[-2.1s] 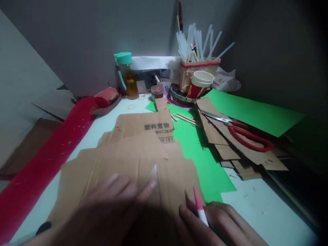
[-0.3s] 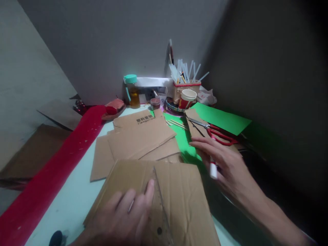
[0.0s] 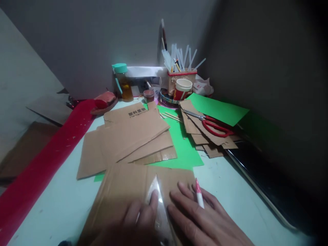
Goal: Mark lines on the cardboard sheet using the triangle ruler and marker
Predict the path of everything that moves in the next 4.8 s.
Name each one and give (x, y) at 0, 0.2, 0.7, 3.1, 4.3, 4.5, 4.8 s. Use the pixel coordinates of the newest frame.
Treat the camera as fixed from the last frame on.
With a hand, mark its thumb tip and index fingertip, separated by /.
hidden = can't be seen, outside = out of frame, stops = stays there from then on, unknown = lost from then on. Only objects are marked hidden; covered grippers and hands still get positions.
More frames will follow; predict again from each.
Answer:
brown cardboard sheet: (141, 208) (147, 221) (155, 223) (158, 218) stops
clear triangle ruler: (150, 216) (154, 221) (164, 232) (166, 224) (166, 223) (167, 221) (163, 222)
white and pink marker: (200, 201) (209, 210) outside outside outside outside outside
right hand: outside/(169, 209) outside/(173, 221) outside/(179, 230) outside outside/(178, 235) outside/(177, 236) outside/(167, 241)

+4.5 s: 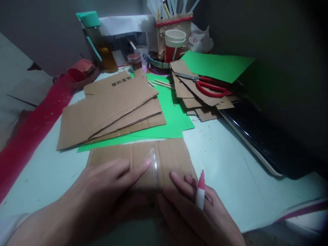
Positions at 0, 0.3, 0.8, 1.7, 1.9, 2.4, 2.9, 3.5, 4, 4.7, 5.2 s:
white and pink marker: (200, 200) (200, 202) (199, 205) (196, 205) (198, 203) (199, 203) (199, 203) (199, 203) (198, 200) (202, 195) (276, 167)
left hand: (139, 189)/(148, 163) (136, 191)/(146, 163) (129, 188)/(143, 161) (123, 185)/(143, 160) (125, 186)/(142, 160) (136, 187)/(145, 159) (137, 188)/(147, 159) (138, 188)/(147, 158) (141, 191)/(147, 159) (141, 188)/(148, 157) (143, 192)/(150, 156)
right hand: (172, 206)/(161, 190) (164, 207)/(150, 195) (165, 209)/(155, 198) (158, 211)/(152, 204) (161, 209)/(154, 202) (166, 206)/(159, 192) (173, 203)/(159, 199) (170, 200)/(158, 195) (170, 199)/(158, 197) (172, 207)/(163, 191) (279, 157)/(257, 164)

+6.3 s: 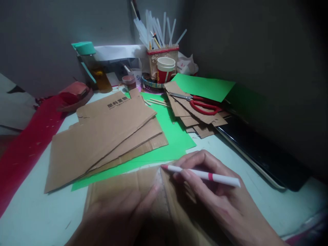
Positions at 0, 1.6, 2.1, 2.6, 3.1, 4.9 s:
brown cardboard sheet: (149, 208) (149, 208) (149, 208) (149, 208) (149, 208) (151, 217)
clear triangle ruler: (159, 204) hidden (161, 211) (162, 213) (160, 223) (148, 216)
white and pink marker: (201, 175) outside outside outside outside (235, 213)
right hand: (169, 166)/(181, 164) (203, 224)/outside unknown

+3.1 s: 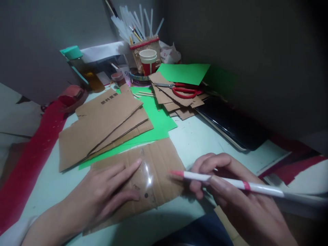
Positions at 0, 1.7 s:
clear triangle ruler: (143, 182) (134, 178)
white and pink marker: (225, 182) (194, 167)
left hand: (135, 191)/(143, 161) (127, 189)/(132, 157)
right hand: (209, 174)/(204, 182) (176, 190)/(172, 157)

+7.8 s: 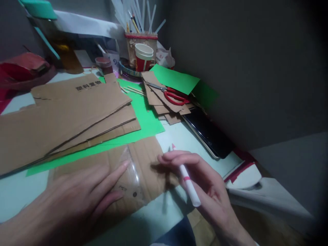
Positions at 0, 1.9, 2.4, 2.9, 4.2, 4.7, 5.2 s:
white and pink marker: (186, 178) hidden hidden (182, 181) (176, 186) (180, 178) (184, 170)
left hand: (116, 187)/(126, 164) (106, 186)/(122, 166) (104, 184)/(126, 163) (110, 182)/(128, 165) (107, 182)/(127, 167) (110, 188)/(129, 164) (113, 185)/(129, 166)

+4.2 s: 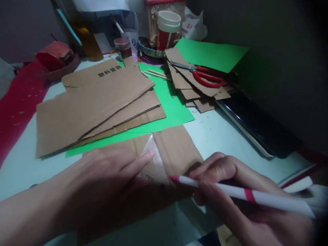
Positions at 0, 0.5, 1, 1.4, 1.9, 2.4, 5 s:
white and pink marker: (233, 191) (242, 182) (252, 172) (200, 136) (190, 133) (195, 134) (268, 180)
left hand: (136, 171)/(155, 157) (139, 177)/(157, 154) (143, 175)/(157, 156) (148, 172)/(155, 159) (142, 163)/(156, 159) unknown

